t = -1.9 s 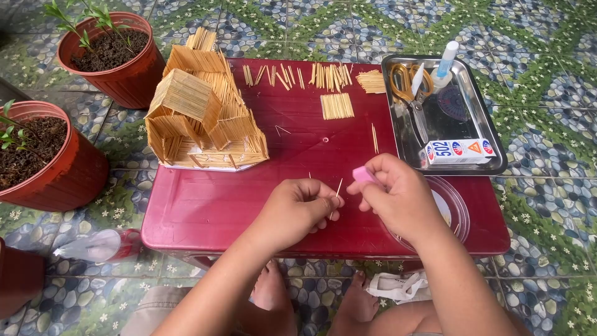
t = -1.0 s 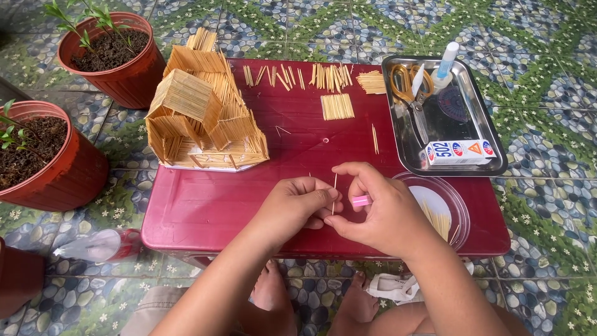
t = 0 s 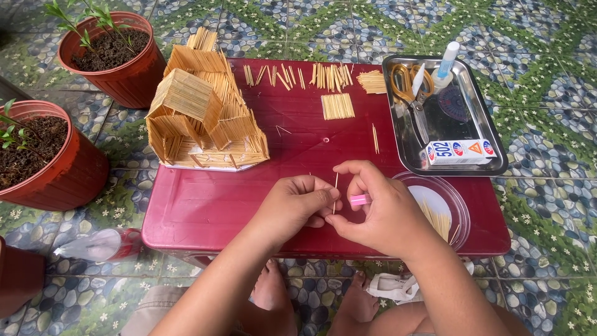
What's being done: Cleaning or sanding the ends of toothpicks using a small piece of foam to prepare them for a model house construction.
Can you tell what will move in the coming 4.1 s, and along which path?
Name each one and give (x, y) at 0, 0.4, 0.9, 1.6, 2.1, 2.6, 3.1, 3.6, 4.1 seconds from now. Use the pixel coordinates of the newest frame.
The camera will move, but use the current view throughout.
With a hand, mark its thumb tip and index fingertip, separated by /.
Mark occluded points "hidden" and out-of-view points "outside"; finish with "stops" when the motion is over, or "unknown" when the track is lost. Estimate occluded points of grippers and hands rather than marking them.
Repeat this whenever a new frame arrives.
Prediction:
pink foam block: (359, 200) (357, 201) (357, 200) (374, 191) (377, 190) (375, 186) (374, 188) (379, 188) (379, 187)
wooden toothpick: (335, 193) (335, 194) (336, 194) (332, 186) (331, 185) (331, 181) (336, 187) (333, 184) (332, 182)
left hand: (337, 192)/(337, 198) (339, 195)/(337, 199) (337, 196)/(335, 200) (334, 188)/(336, 188) (331, 187)/(334, 186) (330, 183)/(335, 183) (333, 190)/(339, 190) (333, 188)/(336, 187) (334, 185)/(332, 187)
right hand: (336, 222)/(338, 172) (335, 224)/(336, 174) (335, 224)/(337, 174) (359, 196)/(352, 164) (359, 193)/(354, 168) (355, 188)/(354, 165) (354, 189)/(351, 166) (359, 188)/(355, 166) (359, 187)/(353, 166)

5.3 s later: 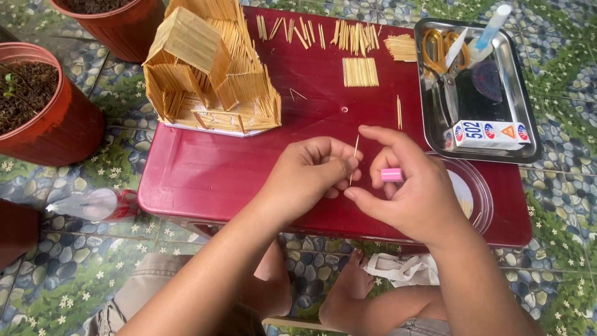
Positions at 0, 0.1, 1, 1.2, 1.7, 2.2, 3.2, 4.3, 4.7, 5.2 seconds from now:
pink foam block: (392, 175) (389, 175) (385, 178) (384, 178) (401, 173) (405, 175) (404, 177) (407, 164) (396, 172) (402, 164)
left hand: (352, 163)/(359, 160) (354, 165)/(357, 164) (355, 164)/(356, 166) (351, 164)/(356, 166) (351, 166)/(349, 161) (346, 160)/(335, 155) (348, 155)/(329, 156) (346, 157)/(346, 160) (354, 160)/(352, 162) (356, 170)/(345, 158)
right hand: (351, 193)/(360, 134) (350, 193)/(357, 137) (347, 196)/(353, 141) (347, 194)/(354, 141) (370, 163)/(367, 165) (373, 160)/(376, 163) (374, 155)/(377, 158) (378, 153)/(376, 139) (366, 163)/(364, 142) (367, 162)/(362, 166)

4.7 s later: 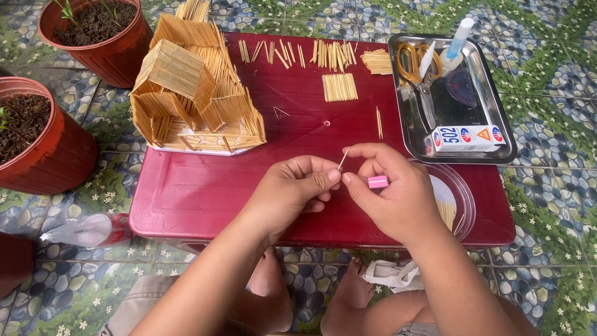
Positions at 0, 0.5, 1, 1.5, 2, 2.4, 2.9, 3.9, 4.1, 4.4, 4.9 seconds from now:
pink foam block: (378, 181) (383, 174) (381, 178) (430, 159) (404, 170) (381, 179) (371, 187) (367, 188) stops
left hand: (338, 172)/(338, 174) (341, 181)/(330, 170) (341, 185)/(336, 171) (335, 178)/(335, 162) stops
right hand: (349, 174)/(346, 155) (350, 173)/(346, 177) (352, 173)/(351, 182) (402, 154)/(396, 157) (570, 105)/(561, 120) (339, 203)/(350, 130) (335, 206)/(338, 153) (329, 209)/(336, 149) stops

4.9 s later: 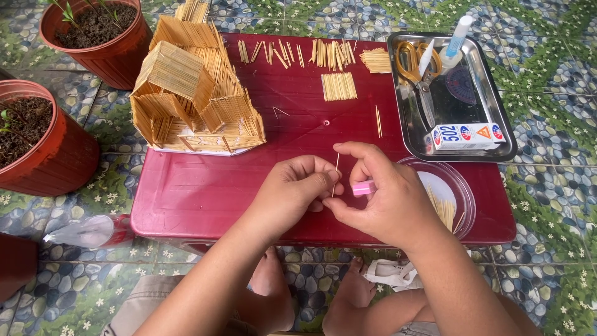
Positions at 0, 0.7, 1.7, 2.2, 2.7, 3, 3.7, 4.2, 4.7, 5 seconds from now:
pink foam block: (363, 188) (374, 173) (396, 100) (391, 100) (461, 173) (455, 197) (452, 185) (389, 173) (356, 168) (348, 174)
wooden toothpick: (336, 175) (333, 167) (384, 118) (382, 123) stops
wooden toothpick: hidden hidden hidden hidden hidden hidden hidden (354, 177) (336, 168) (343, 170)
left hand: (333, 176)/(337, 180) (330, 180)/(328, 168) (323, 168)/(324, 165) (322, 167)/(324, 165) (322, 163)/(323, 166) (320, 164)/(322, 167) (321, 167)/(323, 170) (347, 190)/(347, 185) (330, 182)/(334, 178) (335, 186)/(337, 184)
right hand: (331, 205)/(337, 148) (344, 171)/(336, 168) (383, 118)/(404, 110) (384, 121)/(400, 111) (432, 179)/(440, 184) (420, 209)/(454, 197) (431, 198)/(451, 208) (358, 174)/(357, 178) (361, 173)/(347, 172) (352, 179)/(346, 189)

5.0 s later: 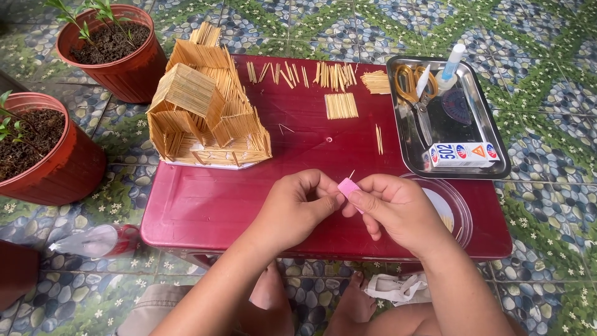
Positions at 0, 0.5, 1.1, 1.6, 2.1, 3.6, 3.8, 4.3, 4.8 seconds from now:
pink foam block: (349, 189) (347, 191) (345, 190) (362, 175) (381, 164) (354, 187) (362, 176) (359, 177) (358, 179)
right hand: (353, 193)/(347, 202) (352, 191)/(346, 198) (349, 191)/(345, 200) (364, 179)/(359, 188) (378, 166)/(369, 171) (351, 189)/(348, 193) (361, 178)/(358, 184) stops

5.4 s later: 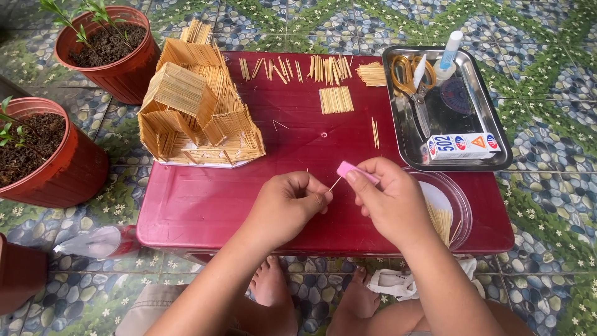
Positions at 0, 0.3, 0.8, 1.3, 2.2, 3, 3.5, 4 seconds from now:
pink foam block: (353, 172) (408, 166) (433, 201) stops
wooden toothpick: (333, 186) (332, 180) (331, 178) (339, 184) (350, 191) stops
left hand: (324, 196)/(329, 197) (323, 191)/(326, 195) (325, 187)/(325, 193) (333, 196)/(334, 197) (338, 197)/(342, 196) (307, 196)/(309, 187) (299, 195)/(298, 187) (291, 190)/(281, 185)
right hand: (351, 174)/(351, 180) (399, 162)/(407, 176) (425, 183)/(433, 191) (367, 198)/(358, 188) (350, 194)/(343, 189) stops

